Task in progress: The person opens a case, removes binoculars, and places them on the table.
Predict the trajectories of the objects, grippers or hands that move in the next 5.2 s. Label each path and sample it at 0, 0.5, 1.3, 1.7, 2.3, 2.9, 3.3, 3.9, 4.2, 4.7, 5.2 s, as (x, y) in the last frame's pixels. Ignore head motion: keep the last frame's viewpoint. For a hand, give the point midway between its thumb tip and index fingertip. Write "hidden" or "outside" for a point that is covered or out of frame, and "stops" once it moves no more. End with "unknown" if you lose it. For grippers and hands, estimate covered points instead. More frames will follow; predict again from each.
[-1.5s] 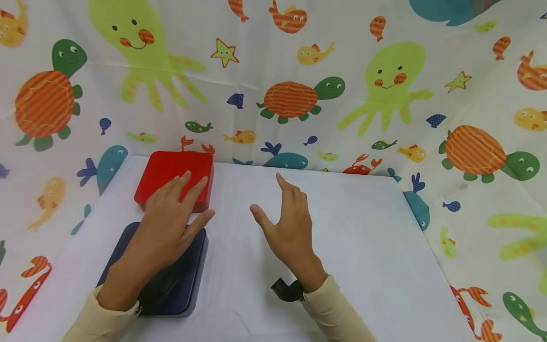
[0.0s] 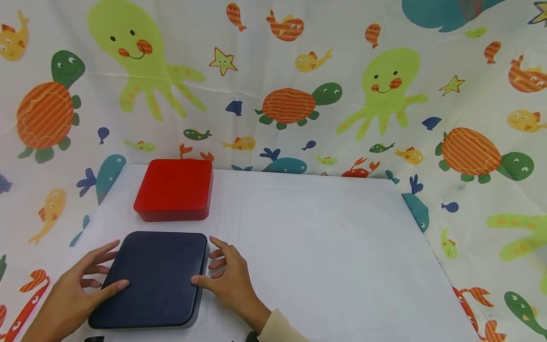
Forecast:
dark blue square lid: (153, 277) (154, 277) (190, 264) (235, 258) (275, 262) (275, 267) stops
left hand: (116, 258) (115, 262) (150, 253) (197, 246) (241, 253) (243, 258) (242, 259) (250, 263) (218, 258) (154, 257) (133, 267)
right hand: (194, 258) (193, 263) (231, 249) (272, 248) (305, 255) (302, 261) (301, 264) (287, 248) (259, 243) (204, 245) (174, 252)

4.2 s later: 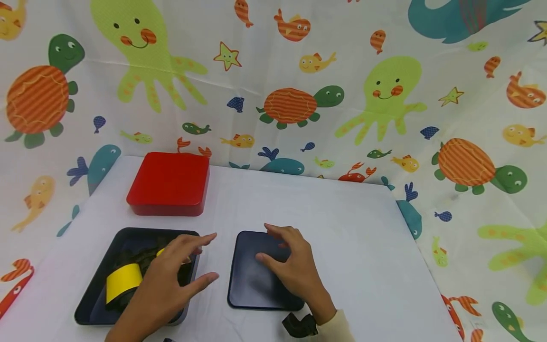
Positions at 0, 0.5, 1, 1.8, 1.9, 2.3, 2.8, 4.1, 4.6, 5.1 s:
yellow and black binoculars: (149, 271) (149, 271) (149, 268) (148, 271) (148, 271) (151, 270) (151, 271) (167, 252) (225, 247) (274, 252)
left hand: (213, 256) (148, 253) (125, 262) (129, 277) (129, 277) (124, 280) (118, 285) (133, 266) (198, 256) (252, 254)
right hand: (256, 242) (200, 242) (168, 248) (158, 263) (158, 263) (162, 263) (165, 263) (185, 249) (242, 247) (290, 255)

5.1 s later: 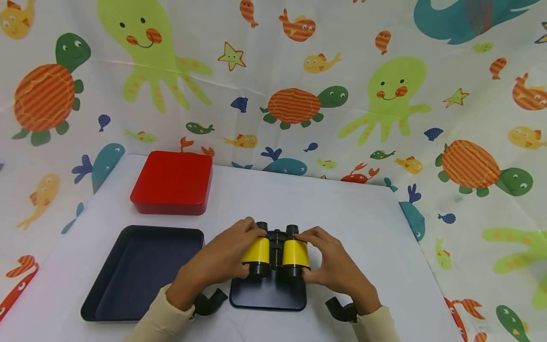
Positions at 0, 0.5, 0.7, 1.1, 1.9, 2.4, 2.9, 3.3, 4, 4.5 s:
yellow and black binoculars: (276, 252) (315, 261) (326, 263) (343, 267) stops
left hand: (254, 253) (295, 260) (306, 262) (325, 266) (324, 259) (284, 237) (219, 206) (181, 188) (141, 179) (140, 182)
right hand: (293, 255) (330, 266) (341, 269) (359, 273) (357, 262) (311, 226) (256, 200) (230, 189) (197, 185) (197, 187)

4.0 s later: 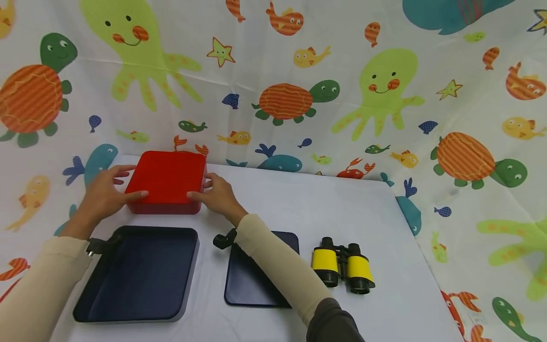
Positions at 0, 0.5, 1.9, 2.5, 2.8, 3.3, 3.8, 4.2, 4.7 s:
red square lid: (167, 177) (166, 175) (244, 180) (256, 188) (257, 193) stops
left hand: (132, 179) (132, 182) (216, 189) (232, 194) (232, 198) (232, 201) (219, 191) (167, 171) (147, 173)
right hand: (190, 184) (190, 185) (265, 192) (277, 200) (276, 203) (275, 204) (247, 187) (202, 178) (184, 171)

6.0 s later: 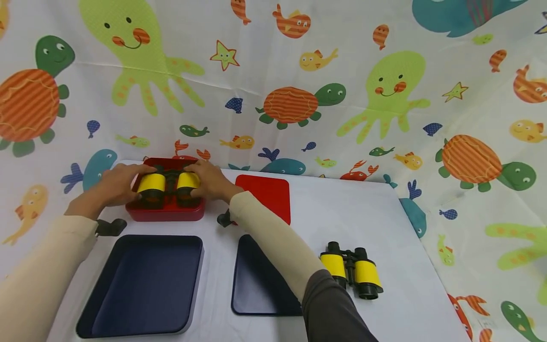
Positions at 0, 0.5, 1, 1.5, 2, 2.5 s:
yellow and black binoculars: (171, 183) (196, 178) (239, 191) (282, 197) (314, 200) (326, 206)
left hand: (142, 185) (166, 182) (212, 193) (260, 197) (292, 199) (305, 203)
right hand: (180, 182) (208, 178) (252, 192) (296, 199) (327, 203) (338, 208)

